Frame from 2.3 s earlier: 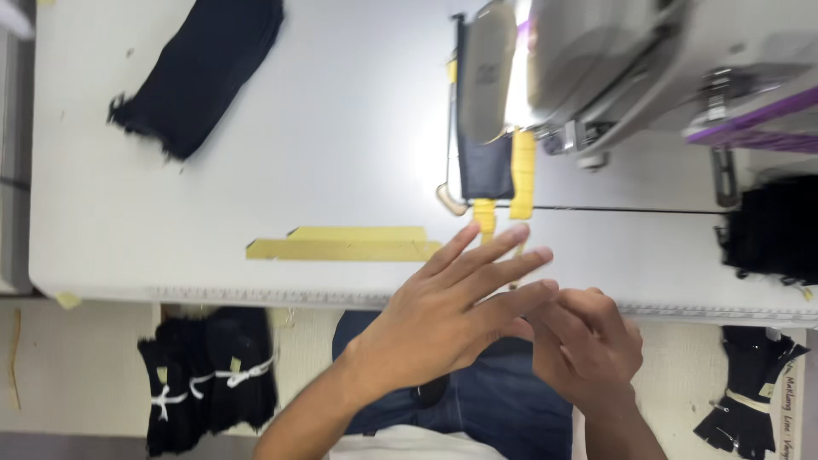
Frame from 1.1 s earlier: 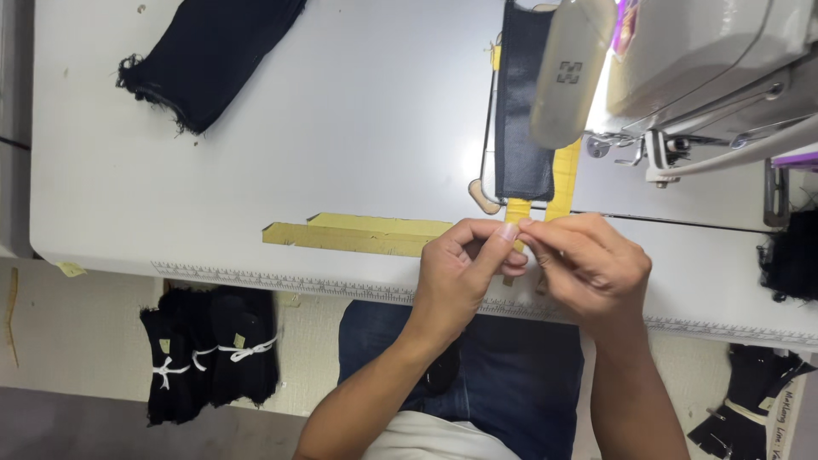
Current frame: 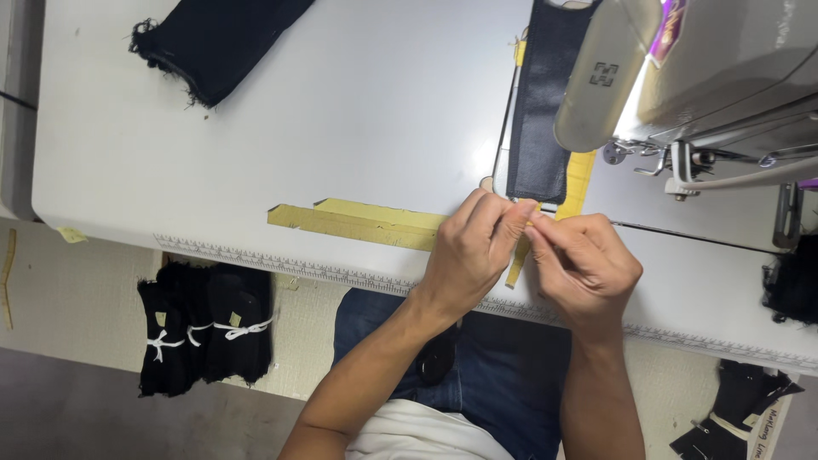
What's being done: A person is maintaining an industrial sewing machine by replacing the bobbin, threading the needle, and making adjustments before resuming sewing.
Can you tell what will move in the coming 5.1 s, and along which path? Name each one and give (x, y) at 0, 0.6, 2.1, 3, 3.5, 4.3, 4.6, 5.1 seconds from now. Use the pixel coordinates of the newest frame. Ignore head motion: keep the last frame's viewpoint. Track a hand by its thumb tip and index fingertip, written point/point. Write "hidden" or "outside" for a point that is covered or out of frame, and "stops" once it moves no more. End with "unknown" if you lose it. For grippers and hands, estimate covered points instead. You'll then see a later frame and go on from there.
thin dark sewing thread: (533, 217) (543, 213) (575, 119) (581, 121) (582, 118) hidden hidden hidden
left hand: (531, 212)/(519, 231) (548, 235)/(547, 192) (558, 117)/(557, 117) (566, 121)/(571, 115) (565, 121)/(570, 115) (572, 123)/(570, 113) stops
right hand: (534, 232)/(535, 223) (543, 227)/(545, 220) (591, 138)/(589, 156) (588, 137)/(585, 153) (592, 132)/(584, 152) (591, 127)/(580, 140) (591, 125)/(574, 152) (587, 135)/(587, 148)

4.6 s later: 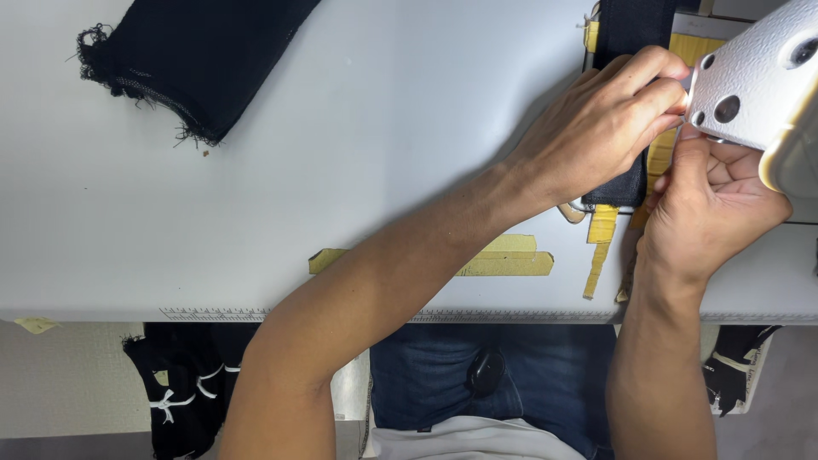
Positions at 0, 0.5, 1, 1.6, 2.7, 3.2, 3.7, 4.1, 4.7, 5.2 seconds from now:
metal thread snips: hidden hidden hidden hidden outside outside outside (801, 207) (681, 225) (795, 198)
thin dark sewing thread: hidden hidden hidden hidden (666, 286) (644, 288) (770, 272) (720, 231) (660, 195) (665, 167)
left hand: (675, 124)/(673, 114) (680, 124)/(674, 110) (676, 126)/(675, 107) (673, 128)/(674, 111) (707, 222)/(693, 223) (634, 386)/(639, 355) (723, 296)/(717, 287) (660, 201)/(654, 197) (656, 202)/(650, 202) (645, 150)/(632, 167)
right hand: (690, 122)/(673, 155) (687, 135)/(685, 148) (697, 125)/(688, 163) (696, 125)/(684, 159) (638, 384)/(626, 382) (663, 304)/(619, 281) (807, 277)/(801, 260) outside (663, 219)/(681, 194) (769, 165)/outside

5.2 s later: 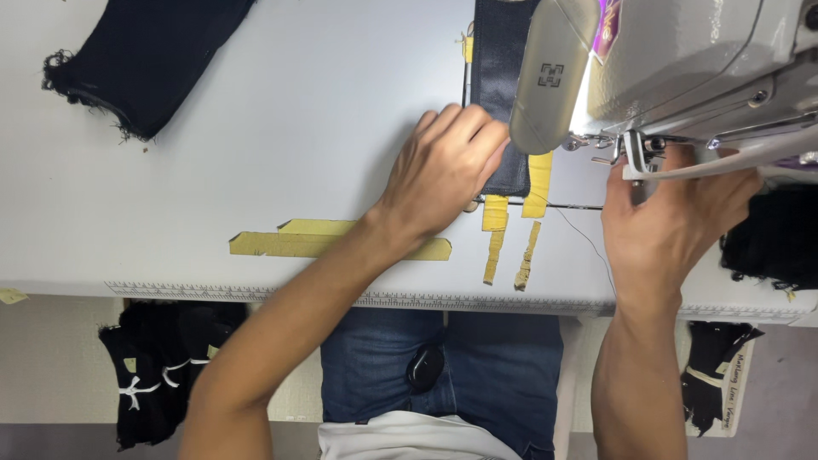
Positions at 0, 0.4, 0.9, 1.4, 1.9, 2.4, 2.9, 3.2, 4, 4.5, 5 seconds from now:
thin dark sewing thread: (518, 159) (523, 140) (529, 118) (532, 114) (530, 116) (531, 116) hidden hidden hidden hidden hidden
left hand: (502, 145)/(489, 159) (523, 123)/(515, 126) (523, 124)/(518, 126) (523, 122)/(517, 126) (520, 120)/(520, 130) (524, 121)/(521, 131) (523, 122)/(525, 128) (522, 123)/(526, 127) (521, 121)/(521, 130) stops
right hand: (627, 160)/(674, 152) (550, 138)/(560, 136) (544, 134)/(552, 141) (545, 143)/(559, 168) (552, 145)/(552, 153) (556, 146)/(555, 181) (544, 136)/(554, 132) (542, 133)/(561, 118) (546, 134)/(555, 125) (546, 145)/(560, 135) (547, 144)/(562, 128)

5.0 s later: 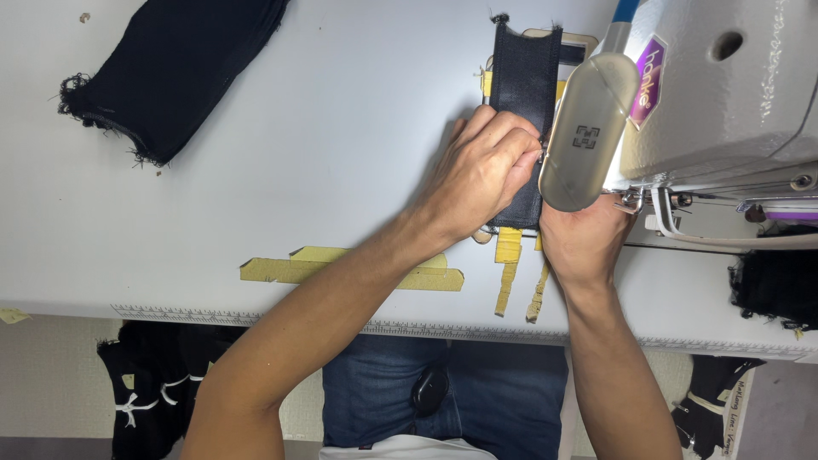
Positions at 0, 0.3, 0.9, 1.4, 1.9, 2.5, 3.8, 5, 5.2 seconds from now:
right hand: (558, 176)/(574, 161) (562, 180)/(571, 166) (559, 175)/(573, 157) (560, 181)/(572, 166) (563, 182)/(570, 170) (562, 185)/(565, 178) (549, 169)/(572, 141) (557, 170)/(568, 149) (548, 164)/(565, 143)

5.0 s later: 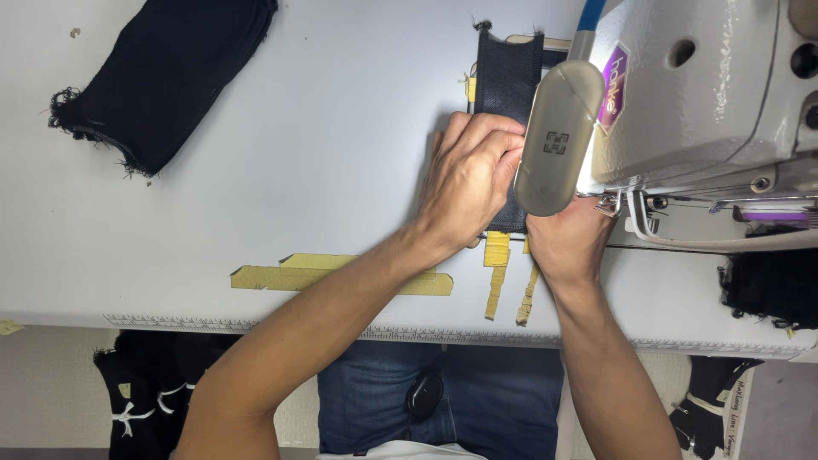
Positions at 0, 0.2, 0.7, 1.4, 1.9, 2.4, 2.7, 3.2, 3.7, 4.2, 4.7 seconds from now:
thin dark sewing thread: hidden hidden hidden hidden (546, 277) (540, 270) (536, 267) (547, 245) (498, 83) hidden hidden
left hand: (521, 158)/(523, 162) (521, 158)/(526, 161) (514, 164)/(523, 160) (516, 167)/(523, 156) (527, 282)/(550, 271) (510, 272)/(525, 264) (517, 274)/(540, 270) (527, 261)/(551, 256) (464, 74)/(487, 75) (521, 212)/(513, 185) (517, 207)/(503, 191)
right hand: (542, 173)/(553, 152) (532, 168)/(548, 146) (523, 171)/(541, 160) (536, 187)/(534, 186) (554, 312)/(549, 295) (537, 267)/(500, 231) (566, 287)/(556, 261) (538, 235)/(520, 207) (571, 236)/(528, 207) (561, 230)/(535, 216) (557, 230)/(528, 214)

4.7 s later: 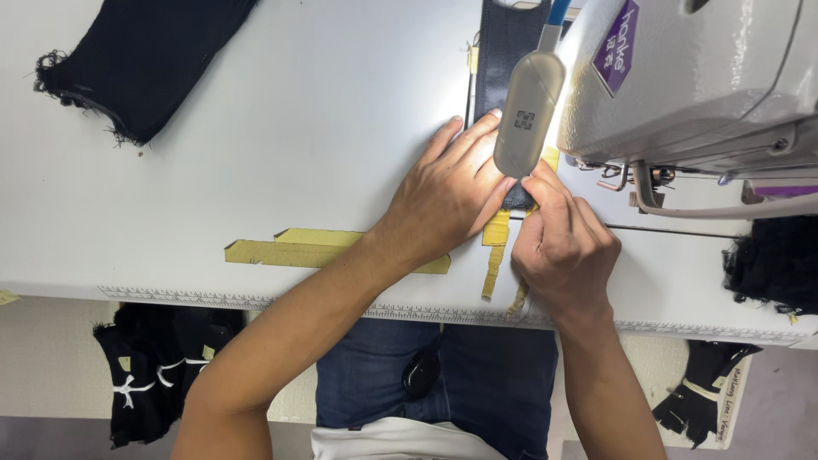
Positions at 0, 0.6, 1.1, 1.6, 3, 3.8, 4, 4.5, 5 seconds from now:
black fabric strip: (504, 107) (504, 107) (504, 107) (504, 107) (501, 100) (500, 107) (501, 104) (506, 65) (509, 59)
left hand: (515, 185)/(502, 170) (514, 186)/(510, 163) (512, 183)/(509, 162) (511, 199)/(515, 193) (507, 219)/(508, 215) (503, 207)/(529, 192) (500, 205)/(519, 197) (507, 176)/(515, 165) (522, 177)/(514, 152)
right hand: (555, 210)/(527, 193) (556, 214)/(529, 195) (556, 213)/(528, 193) (576, 214)/(573, 190) (539, 237)/(561, 214) (530, 238)/(533, 222) (528, 229)/(530, 217) (528, 201)/(532, 188) (527, 204)/(534, 189)

